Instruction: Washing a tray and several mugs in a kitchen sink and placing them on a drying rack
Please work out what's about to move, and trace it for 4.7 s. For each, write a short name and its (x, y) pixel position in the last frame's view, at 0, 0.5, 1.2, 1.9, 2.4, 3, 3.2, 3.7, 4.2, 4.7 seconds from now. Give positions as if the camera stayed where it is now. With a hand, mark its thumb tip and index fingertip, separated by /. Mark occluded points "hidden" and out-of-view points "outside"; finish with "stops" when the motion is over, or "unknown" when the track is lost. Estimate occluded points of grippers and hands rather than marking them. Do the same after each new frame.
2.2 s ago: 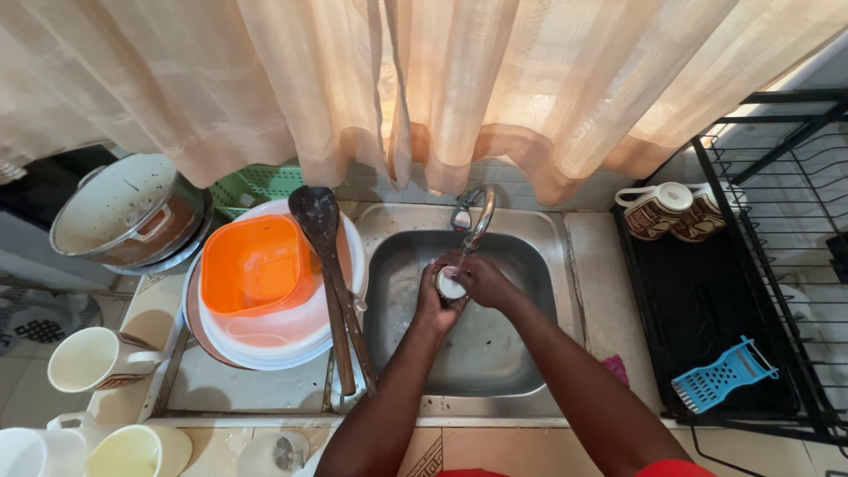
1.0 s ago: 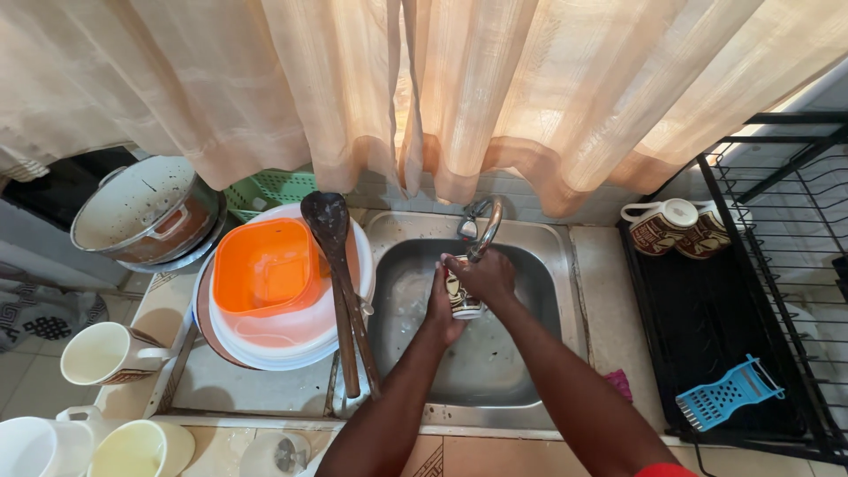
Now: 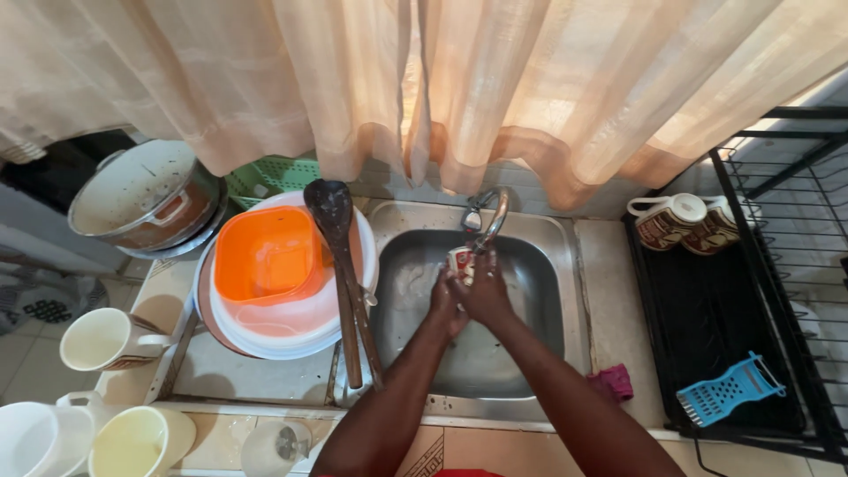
brown and white patterned mug: (461, 268) (469, 278) (460, 261) (458, 287) (450, 280) (457, 279) (463, 282) (560, 297) (713, 281) (718, 269)
left hand: (452, 268)/(468, 266) (454, 255)/(480, 260) (442, 258)/(447, 242) (416, 255)/(413, 257) (432, 253)/(415, 258) (436, 265)/(456, 267) (442, 276)/(454, 273) (474, 282)/(476, 275) (463, 279)/(469, 282) (466, 285)/(470, 287)
right hand: (448, 276)/(468, 244) (477, 249)/(477, 257) (445, 273)/(484, 245) (457, 308)/(470, 264) (445, 294)/(452, 258) (458, 268)/(478, 250) (470, 264)/(486, 258) (563, 286)/(577, 286) (695, 277)/(723, 272) (715, 263)/(746, 245)

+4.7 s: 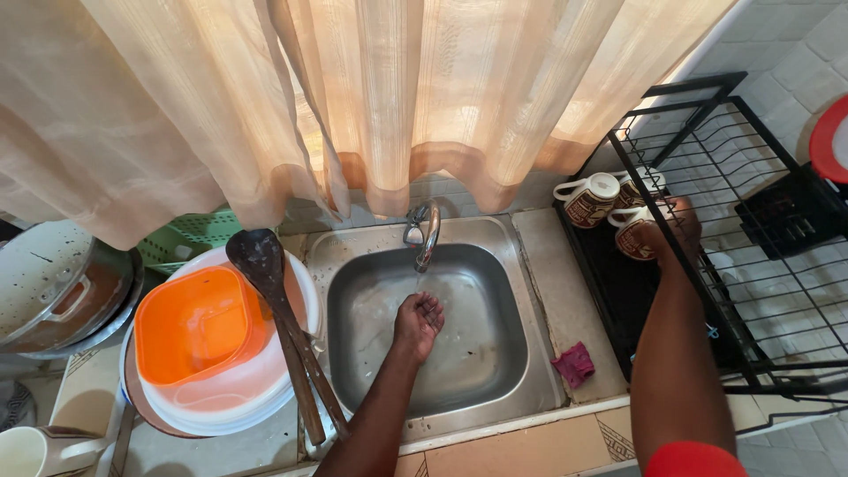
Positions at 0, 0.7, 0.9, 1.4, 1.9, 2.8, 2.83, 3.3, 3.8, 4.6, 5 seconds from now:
brown and white patterned mug: (33, 457) (33, 457) (33, 457) (33, 457) (33, 457) (58, 464) (55, 464) (383, 433) (432, 297) (418, 307) (428, 295)
left hand: (422, 296)/(426, 297) (418, 297)/(419, 292) (416, 297)/(412, 287) (401, 330)/(407, 319) (395, 343)/(402, 337) (362, 343)/(368, 347) (364, 343)/(370, 347) (436, 350)/(448, 351) (414, 300)/(433, 302) (373, 302)/(385, 300) (367, 300)/(376, 297)
right hand: (638, 228)/(661, 206) (657, 213)/(663, 190) (617, 269)/(610, 253) outside outside (48, 466)/(82, 451) (44, 468)/(80, 450) (422, 398)/(441, 427) (456, 303)/(457, 319) (440, 311)/(438, 324) (445, 306)/(442, 314)

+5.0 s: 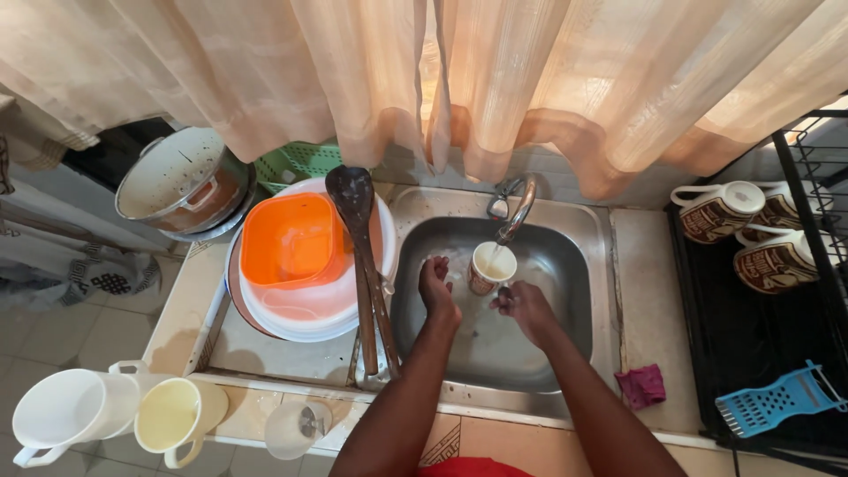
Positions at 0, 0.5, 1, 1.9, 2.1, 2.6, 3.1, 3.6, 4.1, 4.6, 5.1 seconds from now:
brown and white patterned mug: (492, 269) (473, 279) (483, 280) (475, 246) (477, 253) (482, 270) (475, 267) (489, 266) (487, 264) (483, 253) (484, 265)
left hand: (432, 259)/(441, 259) (433, 258)/(441, 259) (467, 252)/(473, 257) (475, 241)/(494, 245) (472, 240)/(489, 245) (472, 245)/(480, 253) (470, 238)/(474, 241) (482, 235)/(490, 236) (478, 231)/(488, 234) (479, 228)/(493, 231) (464, 229)/(501, 235)
right hand: (507, 285)/(501, 292) (496, 290)/(492, 299) (509, 271)/(522, 284) (467, 261)/(461, 239) (472, 266)/(463, 257) (471, 269)/(472, 251) (468, 258)/(461, 243) (489, 264)/(481, 249) (490, 265)/(479, 250) (476, 257)/(485, 252) (467, 238)/(485, 229)

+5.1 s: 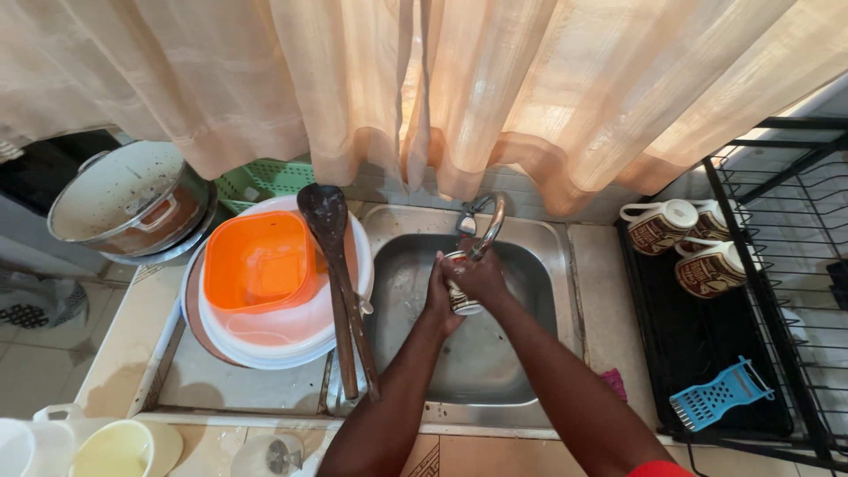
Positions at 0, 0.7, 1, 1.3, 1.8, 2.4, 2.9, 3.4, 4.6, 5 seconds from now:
left hand: (441, 249)/(477, 254) (438, 258)/(469, 260) (449, 264)/(476, 267) (448, 259)/(472, 262) (443, 259)/(472, 261) (440, 257)/(472, 260) (438, 257)/(472, 261) (426, 266)/(464, 265) (435, 269)/(446, 264) (444, 264)/(450, 267)
right hand: (443, 257)/(460, 248) (450, 254)/(459, 259) (451, 253)/(469, 267) (469, 243)/(464, 252) (449, 245)/(462, 246) (447, 241)/(465, 256) (446, 275)/(452, 246) (441, 274)/(462, 272) (436, 311)/(448, 313) (455, 303)/(450, 291)

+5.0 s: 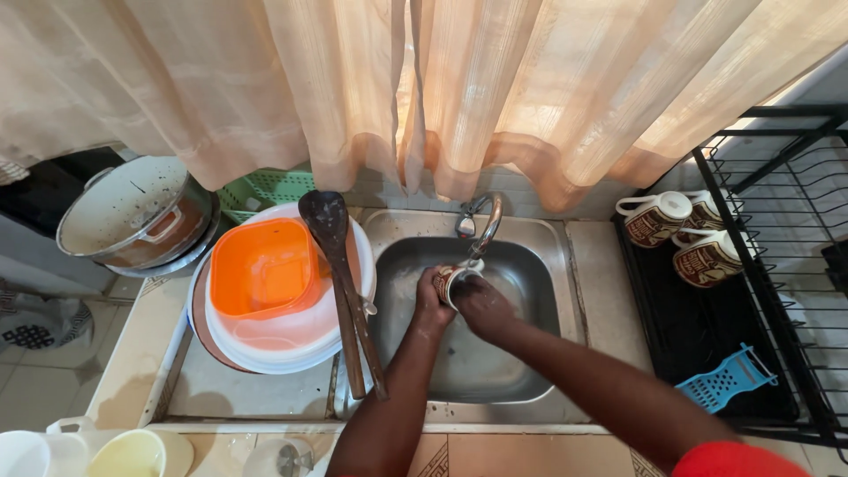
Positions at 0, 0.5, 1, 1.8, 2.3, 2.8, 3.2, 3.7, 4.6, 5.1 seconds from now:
brown and white patterned mug: (456, 286) (452, 294) (447, 283) (446, 288) (450, 285) (458, 287) (465, 282) (457, 274) (451, 309) (450, 294)
right hand: (455, 299)/(450, 288) (464, 304)/(459, 302) (455, 296)/(450, 299) (451, 296)/(445, 299) (457, 298)/(450, 299) (463, 298)/(462, 301) (464, 303)/(459, 288) (449, 278)/(459, 286) (446, 305)/(457, 304) (449, 301)/(450, 291)

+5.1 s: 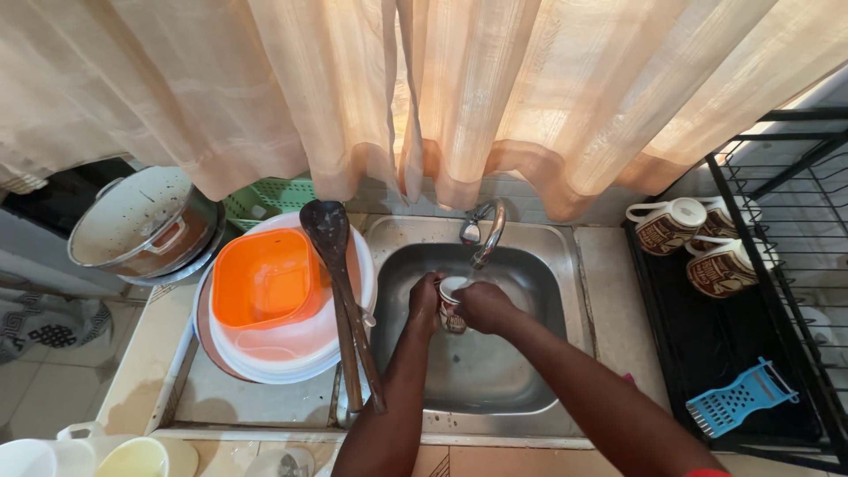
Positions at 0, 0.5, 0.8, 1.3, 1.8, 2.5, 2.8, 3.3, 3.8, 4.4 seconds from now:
brown and white patterned mug: (453, 303) (457, 291) (450, 289) (463, 280) (469, 291) (464, 290) (471, 287) (462, 285) (459, 289) (466, 293)
left hand: (440, 274)/(448, 278) (445, 263)/(468, 264) (434, 262)/(459, 259) (455, 263)/(463, 269) (470, 263)/(465, 263) (449, 263)/(464, 270) (460, 262)/(461, 260) (448, 261)/(474, 270) (451, 262)/(468, 271) (459, 267)/(458, 272)
right hand: (452, 311)/(453, 301) (455, 262)/(451, 257) (439, 263)/(443, 273) (457, 268)/(467, 274) (465, 251)/(472, 266) (464, 250)/(472, 265) (478, 260)/(482, 266) (470, 251)/(470, 265) (460, 262)/(470, 263) (471, 270)/(472, 282)

